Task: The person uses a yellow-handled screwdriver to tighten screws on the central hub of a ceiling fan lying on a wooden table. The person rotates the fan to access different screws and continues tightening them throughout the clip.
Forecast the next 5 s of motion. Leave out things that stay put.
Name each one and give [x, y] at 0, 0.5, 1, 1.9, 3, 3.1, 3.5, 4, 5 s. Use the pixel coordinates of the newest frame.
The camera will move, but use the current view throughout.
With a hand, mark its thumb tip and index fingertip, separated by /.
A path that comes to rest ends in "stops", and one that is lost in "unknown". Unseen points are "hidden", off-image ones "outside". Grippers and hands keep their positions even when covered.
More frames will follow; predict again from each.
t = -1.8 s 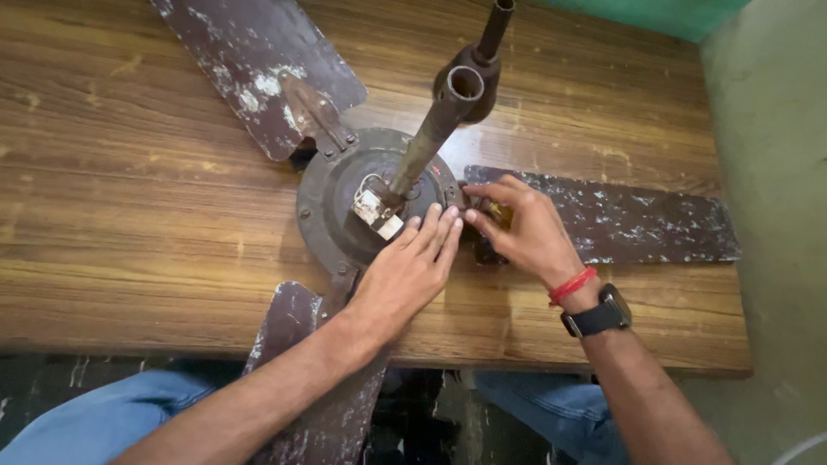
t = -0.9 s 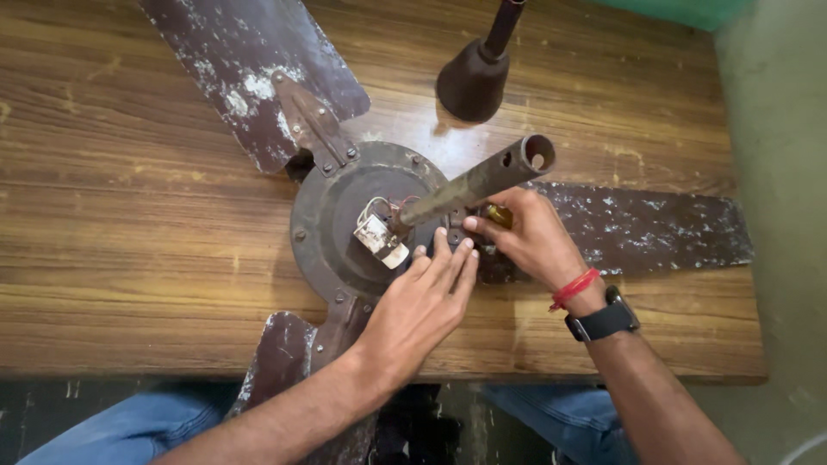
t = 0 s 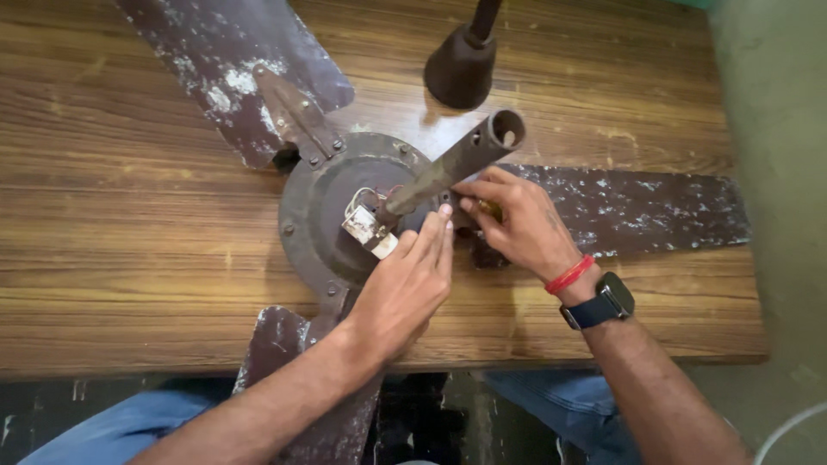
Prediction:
chipped brown fan blade: [607, 212] [610, 212] [601, 184] [605, 200] [609, 197] [607, 197] [604, 196] [605, 193] [602, 183]
left hand: [421, 281]/[443, 216] [413, 296]/[444, 218] [414, 302]/[443, 220] [417, 300]/[447, 217] [429, 277]/[442, 224] stops
right hand: [468, 204]/[458, 187] [467, 234]/[462, 192] [467, 227]/[457, 190] [462, 230]/[464, 192] [466, 226]/[459, 186] [465, 225]/[458, 186] [467, 225]/[459, 185] stops

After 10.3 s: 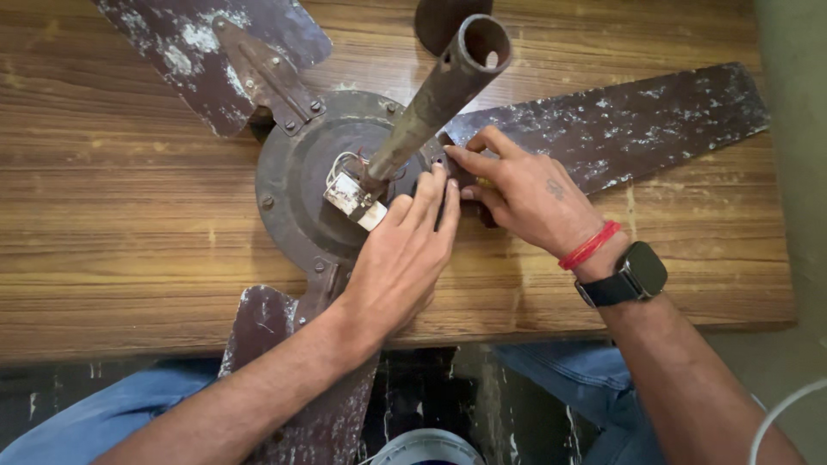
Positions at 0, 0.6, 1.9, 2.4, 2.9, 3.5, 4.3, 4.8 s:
yellow-handled screwdriver: [485, 182] hidden [489, 169] [486, 172] [484, 179] [483, 172] [482, 168] [484, 164]
right hand: [472, 188]/[449, 149] [468, 192]/[450, 150] [459, 170]/[452, 150] [451, 172]/[446, 150] [455, 174]/[445, 152] [449, 168]/[451, 159] [450, 167]/[445, 149] [446, 161]/[449, 149]

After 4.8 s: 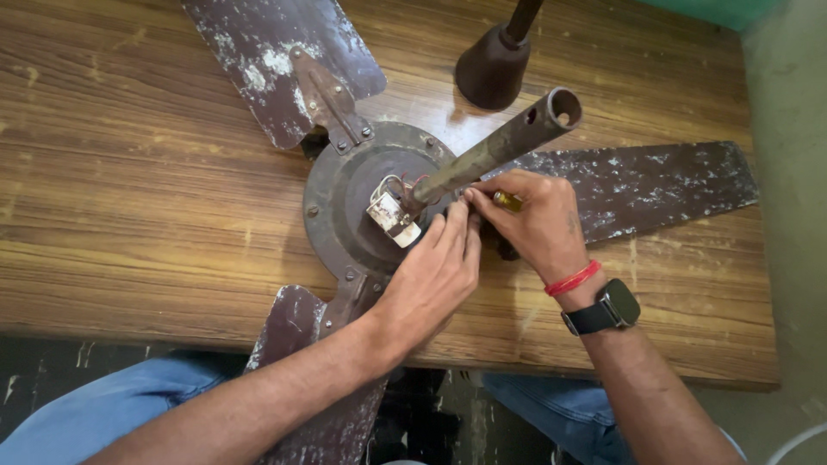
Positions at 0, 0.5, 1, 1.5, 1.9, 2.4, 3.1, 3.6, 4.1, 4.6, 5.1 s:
yellow-handled screwdriver: [507, 200] [509, 201] [507, 203] [504, 202] [505, 204] [500, 199] [539, 181] [529, 168] [515, 176] [511, 179] [510, 180]
right hand: [472, 194]/[476, 183] [475, 196]/[475, 180] [478, 198]/[474, 181] [476, 199]/[473, 182] [473, 198]/[475, 186] [466, 195]/[490, 195] [557, 154]/[561, 123] [536, 167]/[553, 113] [523, 179]/[534, 146] [520, 184]/[531, 155] [511, 188]/[520, 160]

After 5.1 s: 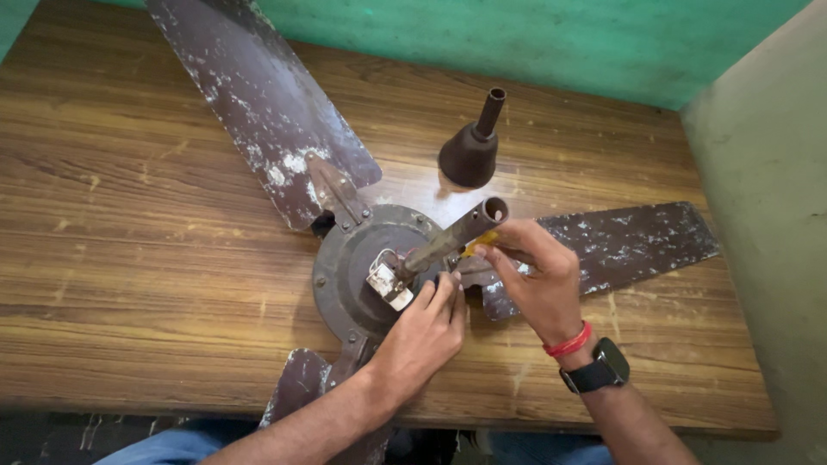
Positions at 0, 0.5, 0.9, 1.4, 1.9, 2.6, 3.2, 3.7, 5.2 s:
left hand: [439, 323]/[453, 279] [441, 321]/[453, 278] [441, 322]/[454, 277] [439, 323]/[453, 277] [435, 327]/[450, 279] [432, 332]/[451, 277] [432, 332]/[451, 278] [430, 338]/[452, 277] [435, 331]/[453, 276]
right hand: [482, 248]/[488, 225] [488, 240]/[501, 219] [489, 240]/[497, 226] [491, 241]/[496, 229] stops

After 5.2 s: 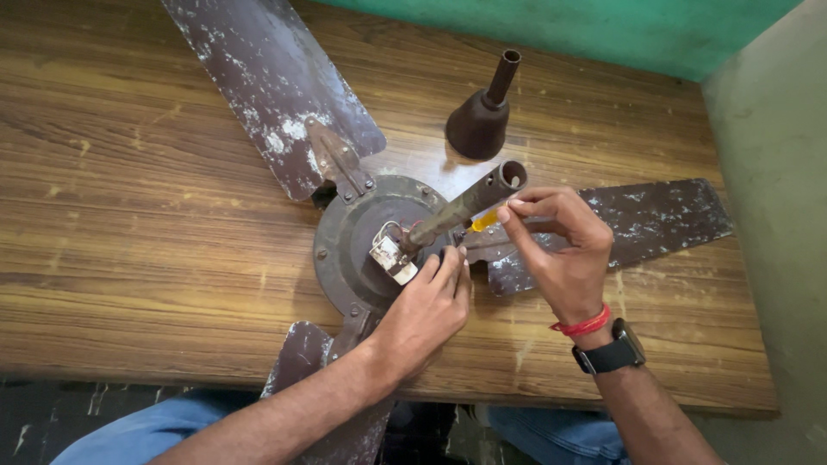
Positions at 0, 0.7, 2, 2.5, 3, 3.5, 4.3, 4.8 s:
left hand: [440, 310]/[459, 254] [435, 314]/[459, 253] [434, 314]/[455, 255] [439, 310]/[457, 253] [435, 311]/[457, 253] [438, 308]/[456, 251] [432, 313]/[456, 252] [427, 320]/[454, 257]

